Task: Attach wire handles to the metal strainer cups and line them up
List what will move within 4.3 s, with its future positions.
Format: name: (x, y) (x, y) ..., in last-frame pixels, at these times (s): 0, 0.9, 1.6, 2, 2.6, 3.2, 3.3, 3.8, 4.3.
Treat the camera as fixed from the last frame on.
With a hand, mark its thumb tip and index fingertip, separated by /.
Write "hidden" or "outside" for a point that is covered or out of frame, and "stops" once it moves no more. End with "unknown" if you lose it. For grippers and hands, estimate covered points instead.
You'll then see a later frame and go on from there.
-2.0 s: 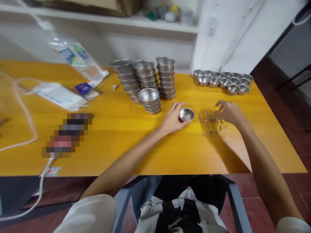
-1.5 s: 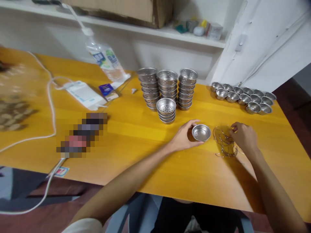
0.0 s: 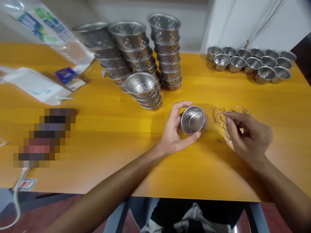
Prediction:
perforated steel strainer cup: (193, 120) (193, 119) (206, 130) (205, 131) (203, 130) (201, 129) (200, 128) (194, 126) (194, 127)
curved wire handle: (219, 115) (202, 123) (212, 126) (214, 126) (214, 125) (204, 129) (202, 129) (195, 128) (194, 130)
left hand: (203, 138)/(192, 107) (201, 133)/(192, 105) (208, 149)/(208, 118) (206, 146)/(212, 121) (213, 154)/(210, 115) (208, 151)/(207, 123) (207, 151)/(205, 122) (200, 145)/(202, 121) (198, 146)/(202, 122)
right hand: (227, 120)/(224, 117) (220, 129)/(213, 126) (218, 124)/(211, 123) (220, 122)/(211, 123) (216, 120)/(213, 114) (210, 131)/(202, 115) (209, 134)/(204, 115) (200, 136)/(204, 138) (197, 139)/(203, 142)

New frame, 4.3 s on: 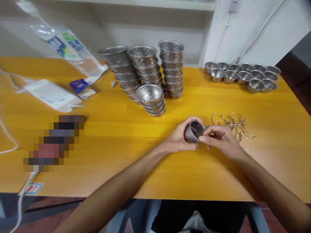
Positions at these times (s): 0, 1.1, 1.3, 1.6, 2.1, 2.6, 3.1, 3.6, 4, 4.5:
perforated steel strainer cup: (195, 132) (238, 87) stops
perforated steel strainer cup: (149, 95) (149, 95) (149, 95) (149, 95) (149, 95) (148, 94) (194, 121) (198, 126) (196, 128) (195, 123)
left hand: (199, 148)/(202, 126) (193, 129)/(197, 114) (193, 129)/(197, 114) (195, 130)/(198, 115) (160, 103)/(146, 88) (159, 97)/(144, 90) (197, 131)/(196, 113) (201, 137)/(199, 116) (203, 137)/(197, 116) (202, 136)/(191, 114)
right hand: (198, 141)/(203, 144) (237, 89)/(246, 92) (239, 88)/(246, 91) (240, 88)/(242, 89) (230, 98)/(227, 96) (221, 115)/(220, 115) unknown

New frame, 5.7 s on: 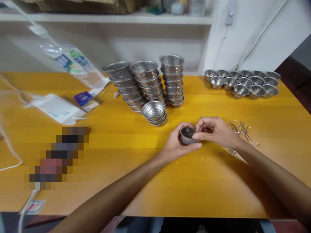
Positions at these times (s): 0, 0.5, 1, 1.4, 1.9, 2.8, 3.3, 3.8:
perforated steel strainer cup: (189, 135) (187, 136) (192, 132) (224, 92) (226, 90) (227, 90) (230, 83) (230, 83)
left hand: (204, 146)/(194, 130) (203, 147)/(193, 132) (202, 141)/(192, 122) (194, 135)/(193, 121) (191, 135)/(192, 126) (185, 130)/(191, 127) (186, 132)/(192, 130) (186, 132)/(192, 131)
right hand: (191, 140)/(197, 136) (188, 142)/(197, 138) (194, 129)/(196, 127) (221, 94)/(231, 96) (224, 94)/(229, 94) (226, 90)/(225, 85) (217, 92)/(218, 85) (216, 89)/(216, 87)

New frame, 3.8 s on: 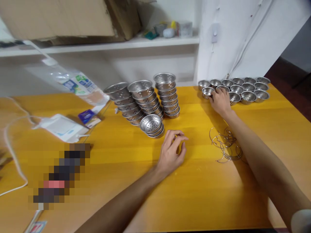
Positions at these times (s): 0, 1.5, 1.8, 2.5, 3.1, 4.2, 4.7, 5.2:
perforated steel strainer cup: (222, 91) (220, 99) stops
perforated steel strainer cup: (151, 124) (158, 124) (157, 125) (157, 126) (179, 146) (180, 144) (175, 142) (176, 140)
curved wire handle: hidden (202, 121) (198, 119) (191, 124) (180, 135) (179, 139) (175, 142) (177, 140)
left hand: (183, 142)/(188, 140) (164, 127)/(155, 118) (165, 128)/(151, 118) (166, 128)/(151, 116) (190, 149)/(175, 133) (189, 147)/(184, 135) (188, 146)/(181, 136) (187, 143)/(180, 134)
right hand: (210, 97)/(211, 95) (207, 123)/(203, 124) (203, 121)/(200, 125) (196, 124)/(193, 129) (186, 134)/(183, 139) (179, 134)/(177, 140) (176, 144)/(184, 145) (178, 140)/(182, 141)

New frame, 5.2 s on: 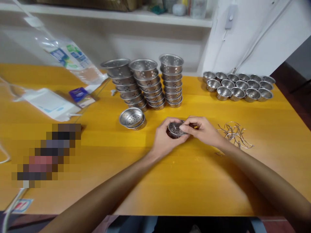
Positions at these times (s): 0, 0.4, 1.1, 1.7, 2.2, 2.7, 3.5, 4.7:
perforated steel strainer cup: (176, 129) (182, 122) (210, 93) stops
perforated steel strainer cup: (132, 118) (132, 118) (132, 118) (132, 118) (154, 116) (163, 118) (193, 140) (195, 152)
curved wire handle: hidden hidden hidden hidden (214, 121) (215, 117) (201, 130) (196, 145)
left hand: (187, 134)/(181, 124) (190, 134)/(178, 115) (182, 129)/(180, 119) (147, 110)/(134, 105) (158, 117)/(153, 115) (166, 117)/(159, 111) (196, 148)/(187, 124) (202, 164)/(197, 146)
right hand: (179, 129)/(182, 131) (187, 117)/(191, 114) (210, 95)/(213, 94) (217, 120)/(213, 118) (221, 125)/(212, 121) (225, 125)/(214, 120) (207, 135)/(199, 129) (198, 140)/(197, 143)

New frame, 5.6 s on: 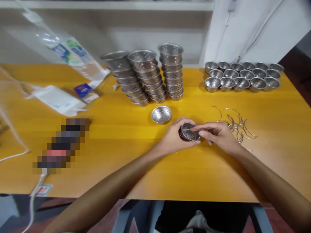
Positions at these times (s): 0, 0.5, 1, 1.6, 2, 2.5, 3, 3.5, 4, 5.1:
perforated steel strainer cup: (189, 132) (189, 134) (189, 134) (188, 134) (188, 132) (197, 132) (280, 95) (273, 95) stops
perforated steel strainer cup: (161, 115) (161, 115) (161, 115) (161, 115) (161, 115) (161, 115) (161, 115) (161, 115) (161, 115) (185, 124)
left hand: (199, 142)/(196, 126) (198, 145)/(196, 128) (196, 145)/(196, 128) (196, 144)/(196, 128) (199, 143)/(194, 126) (203, 148)/(198, 116) (193, 132)/(193, 118) (191, 131)/(193, 120) (188, 129)/(193, 123) (193, 134)/(189, 117)
right hand: (199, 134)/(194, 132) (193, 139)/(200, 139) (190, 142)/(199, 141) (191, 139)/(199, 140) (193, 136)/(196, 135) (202, 126)/(206, 121) (283, 97)/(289, 99) (279, 96)/(280, 98) (291, 99)/(283, 95) (236, 112)/(232, 112)

